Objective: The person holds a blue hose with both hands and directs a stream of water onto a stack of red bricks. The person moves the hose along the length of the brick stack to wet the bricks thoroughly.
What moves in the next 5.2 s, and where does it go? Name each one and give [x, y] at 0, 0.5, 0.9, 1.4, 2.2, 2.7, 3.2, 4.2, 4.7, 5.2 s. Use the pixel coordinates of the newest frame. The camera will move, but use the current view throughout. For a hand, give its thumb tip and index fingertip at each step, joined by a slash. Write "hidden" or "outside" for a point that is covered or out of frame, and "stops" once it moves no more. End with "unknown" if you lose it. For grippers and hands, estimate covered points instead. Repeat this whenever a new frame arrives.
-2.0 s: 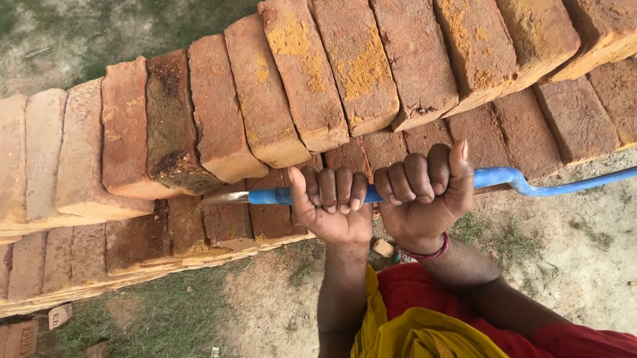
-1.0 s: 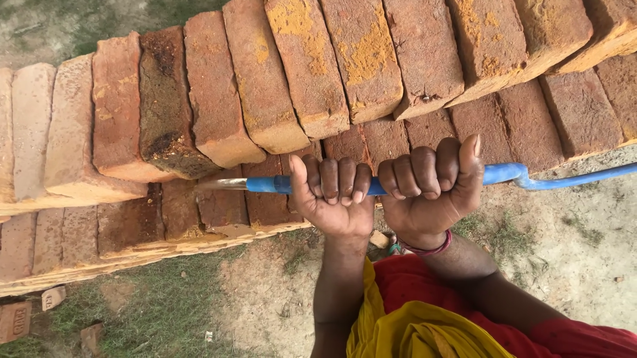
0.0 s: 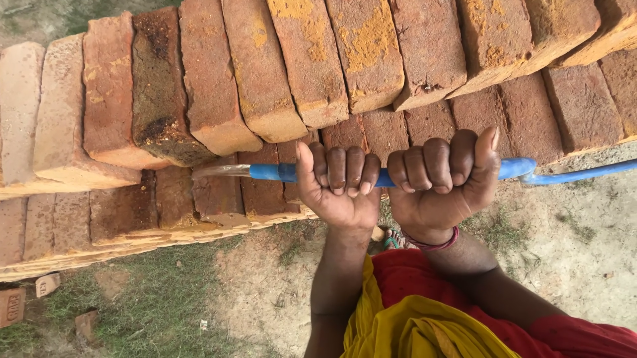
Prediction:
blue water hose: [384, 177] [386, 176] [386, 177] [390, 176] [392, 176] [397, 174] [406, 172] [449, 171] [459, 174] [462, 182]
left hand: [296, 147]/[322, 181] [297, 145]/[325, 180] [297, 146]/[324, 180] [299, 144]/[327, 179] [301, 145]/[328, 180] [305, 141]/[333, 177] [316, 136]/[341, 174] [358, 132]/[381, 176] [366, 136]/[387, 181] [369, 140]/[388, 187]
right hand: [498, 136]/[459, 182] [502, 135]/[463, 181] [502, 134]/[463, 181] [503, 135]/[465, 183] [513, 135]/[469, 183] [524, 134]/[478, 182] [537, 133]/[491, 178] [599, 135]/[547, 176] [614, 146]/[559, 182] [612, 159]/[561, 196]

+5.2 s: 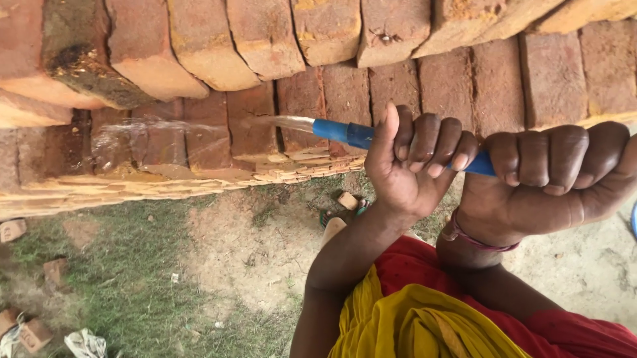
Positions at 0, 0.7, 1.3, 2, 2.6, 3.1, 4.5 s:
blue water hose: [481, 162] [463, 167] [481, 153] [506, 154] [532, 157] [529, 160] [506, 163]
left hand: [385, 107]/[400, 161] [376, 112]/[388, 161] [390, 97]/[406, 145] [402, 109]/[427, 152] [432, 101]/[449, 156] [436, 101]/[447, 158] [407, 103]/[419, 162]
right hand: outside/[581, 185] [625, 169]/[562, 196] outside/[577, 176] outside/[611, 169] outside outside/[629, 188] [635, 170]/[600, 193]

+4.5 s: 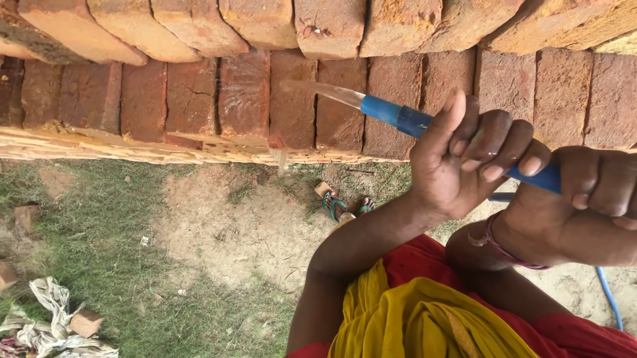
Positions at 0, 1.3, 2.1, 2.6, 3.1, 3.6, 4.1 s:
blue water hose: [543, 176] [490, 127] [392, 107] [289, 77] [264, 96] [175, 80] [186, 84]
left hand: [454, 95]/[452, 160] [388, 60]/[410, 122] [288, 43]/[318, 107] [195, 6]/[225, 75] [184, 35]/[209, 97] [109, 40]/[137, 85] [112, 30]/[144, 80]
right hand: outside/[630, 222] outside/[589, 148] [570, 69]/[494, 119] [433, 38]/[385, 87] [381, 74]/[347, 106] [221, 25]/[225, 82] [254, 50]/[247, 97]

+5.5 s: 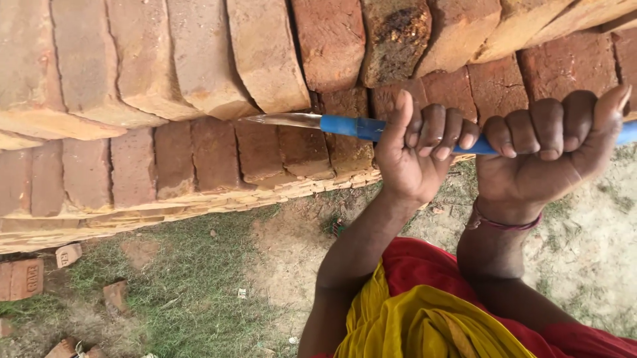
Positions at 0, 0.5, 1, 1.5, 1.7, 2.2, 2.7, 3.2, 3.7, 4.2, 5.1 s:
blue water hose: [479, 144] [484, 145] [468, 143] [467, 138] [466, 137] [446, 142] [448, 128] [436, 146] [437, 154] [440, 155] [442, 156]
left hand: [400, 96]/[408, 148] [402, 97]/[412, 149] [386, 99]/[398, 150] [385, 95]/[398, 148] [383, 96]/[398, 146] [359, 105]/[383, 153] [353, 91]/[373, 138] [344, 112]/[363, 152] [354, 113]/[368, 159] [360, 114]/[373, 155] [365, 114]/[378, 156]
right hand: [623, 107]/[571, 153] [623, 104]/[578, 141] [602, 100]/[556, 147] [592, 88]/[549, 138] [586, 85]/[547, 136] [547, 98]/[522, 135] [554, 63]/[523, 115] [537, 92]/[510, 136] [545, 101]/[511, 156] [553, 106]/[512, 158] [554, 109]/[517, 159]

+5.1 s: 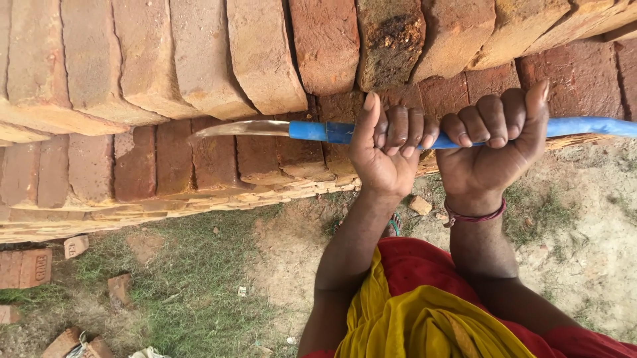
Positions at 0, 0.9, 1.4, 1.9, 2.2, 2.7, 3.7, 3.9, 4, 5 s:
left hand: [365, 97]/[378, 140] [341, 104]/[366, 141] [339, 107]/[363, 145] [341, 108]/[364, 146] [341, 110]/[364, 147] [342, 109]/[365, 146] [352, 104]/[367, 144] [354, 106]/[368, 145] [354, 106]/[368, 145] [359, 104]/[371, 145]
right hand: [552, 92]/[515, 142] [528, 82]/[500, 128] [526, 83]/[500, 129] [528, 83]/[499, 130] [528, 83]/[500, 131] [529, 83]/[501, 131] [534, 84]/[503, 136] [536, 83]/[504, 136] stops

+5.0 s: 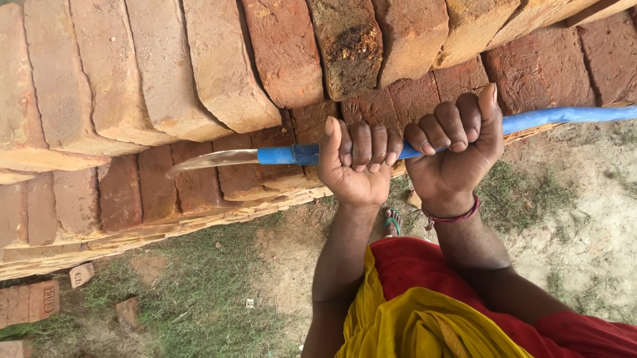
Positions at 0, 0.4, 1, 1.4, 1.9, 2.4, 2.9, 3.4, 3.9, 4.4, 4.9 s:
blue water hose: [408, 150] [409, 151] [417, 150] [422, 151] [428, 152] [437, 155] [442, 160] [453, 161] [466, 163] [473, 162] [474, 166]
left hand: [326, 121]/[343, 159] [328, 122]/[345, 159] [331, 120]/[351, 159] [330, 123]/[355, 160] [332, 125]/[360, 162] [342, 128]/[369, 164] [348, 131]/[374, 175] [359, 127]/[380, 174] [368, 126]/[388, 175] [373, 122]/[393, 174] [376, 124]/[396, 176]
right hand: [499, 89]/[475, 143] [501, 91]/[476, 142] [516, 92]/[486, 146] [525, 92]/[494, 147] [539, 94]/[506, 148] [553, 97]/[518, 152] [571, 115]/[532, 157] [580, 126]/[546, 158] [588, 137]/[559, 169] [601, 140]/[557, 176] [614, 149]/[571, 179]

